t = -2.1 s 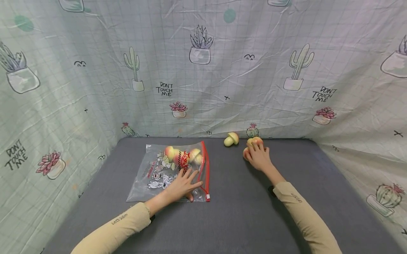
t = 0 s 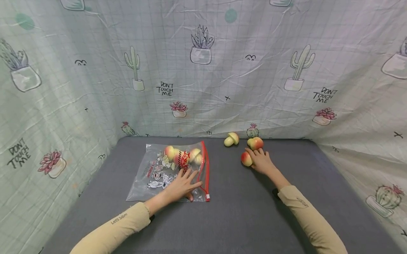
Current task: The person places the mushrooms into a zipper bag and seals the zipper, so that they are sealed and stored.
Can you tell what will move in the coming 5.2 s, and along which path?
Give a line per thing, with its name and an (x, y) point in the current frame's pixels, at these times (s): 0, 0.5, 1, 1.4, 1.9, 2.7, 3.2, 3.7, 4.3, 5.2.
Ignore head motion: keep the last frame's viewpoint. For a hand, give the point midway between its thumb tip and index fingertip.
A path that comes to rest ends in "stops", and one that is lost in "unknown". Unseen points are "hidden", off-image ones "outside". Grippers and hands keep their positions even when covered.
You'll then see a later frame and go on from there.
red and yellow toy mushroom: (247, 159) (247, 159) (247, 160) (245, 160) (241, 161) (233, 163) (227, 164) (221, 165) (216, 167) (209, 167)
right hand: (248, 157) (248, 159) (247, 159) (246, 160) (241, 160) (234, 162) (228, 163) (221, 164) (216, 167) (208, 167)

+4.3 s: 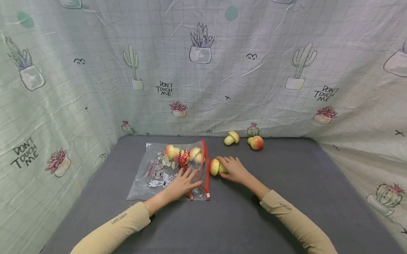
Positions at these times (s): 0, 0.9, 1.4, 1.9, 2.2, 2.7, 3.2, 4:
red and yellow toy mushroom: (216, 167) (209, 167) (205, 165) (206, 166) (207, 167) (206, 166) (204, 166) (201, 164)
right hand: (216, 166) (208, 166) (205, 165) (207, 166) (211, 167) (210, 167) (207, 166) (204, 166)

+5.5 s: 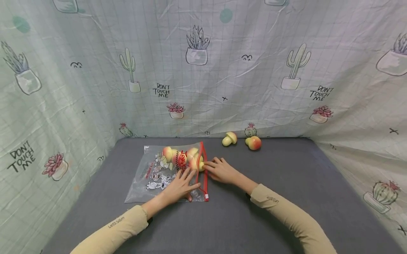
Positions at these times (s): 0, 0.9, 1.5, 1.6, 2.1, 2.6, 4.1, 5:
right hand: (204, 172) (203, 171) (203, 171) (203, 171) (202, 170) (204, 170) (238, 148) (249, 138)

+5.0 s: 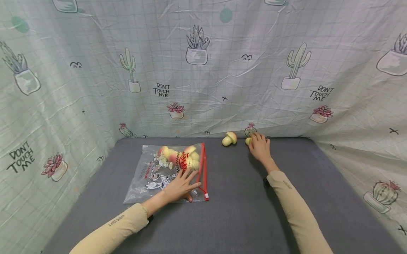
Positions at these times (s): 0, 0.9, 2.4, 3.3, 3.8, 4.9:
red and yellow toy mushroom: (253, 143) (253, 142) (256, 147) (250, 148) (247, 150) (239, 156)
right hand: (249, 138) (249, 139) (254, 147) (247, 150) (245, 151) (234, 159)

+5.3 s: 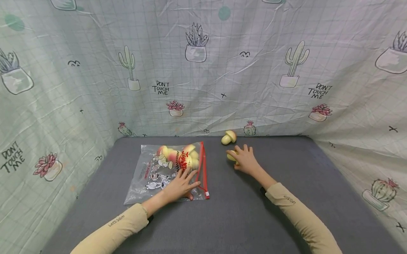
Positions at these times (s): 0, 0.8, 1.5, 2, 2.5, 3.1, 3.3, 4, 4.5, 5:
red and yellow toy mushroom: (234, 156) (231, 162) (229, 162) (225, 163) (226, 163) (226, 163) (226, 163) (225, 162) (220, 163) (214, 165)
right hand: (229, 158) (225, 164) (224, 162) (222, 164) (225, 164) (227, 164) (228, 164) (226, 164) (221, 164) (215, 166)

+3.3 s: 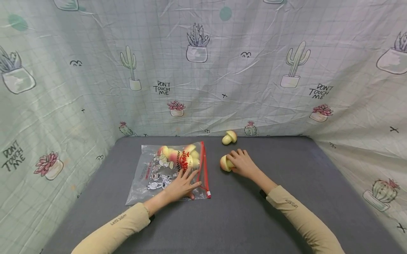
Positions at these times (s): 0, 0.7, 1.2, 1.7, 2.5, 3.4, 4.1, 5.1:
red and yellow toy mushroom: (227, 163) (225, 162) (220, 163) (215, 165) (209, 166) (206, 167) (203, 166) (202, 165)
right hand: (228, 164) (227, 164) (222, 164) (216, 166) (209, 167) (208, 168) (204, 167) (203, 166)

